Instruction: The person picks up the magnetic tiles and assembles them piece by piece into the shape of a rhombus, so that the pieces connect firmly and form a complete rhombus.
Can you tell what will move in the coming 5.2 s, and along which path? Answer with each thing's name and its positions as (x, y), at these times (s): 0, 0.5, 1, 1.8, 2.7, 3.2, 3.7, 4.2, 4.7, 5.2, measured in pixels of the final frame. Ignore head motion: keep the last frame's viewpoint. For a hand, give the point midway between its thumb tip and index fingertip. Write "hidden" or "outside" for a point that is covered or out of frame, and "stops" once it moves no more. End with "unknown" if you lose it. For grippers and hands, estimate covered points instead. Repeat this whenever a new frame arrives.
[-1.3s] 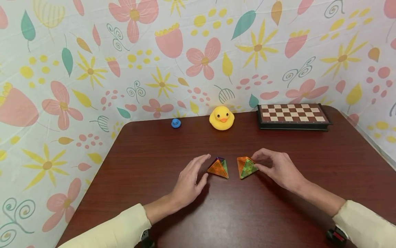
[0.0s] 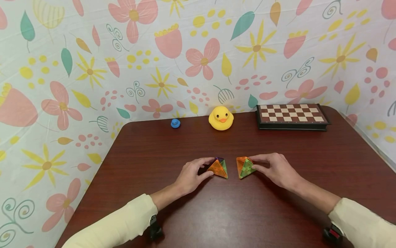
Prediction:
green and orange magnetic tile pyramid: (245, 167) (243, 167) (240, 167) (238, 168) (238, 168) (238, 168) (237, 168) stops
right hand: (256, 164) (254, 164) (251, 165) (251, 166) (252, 167) (252, 167) (251, 166) (249, 164) (242, 166) (236, 169)

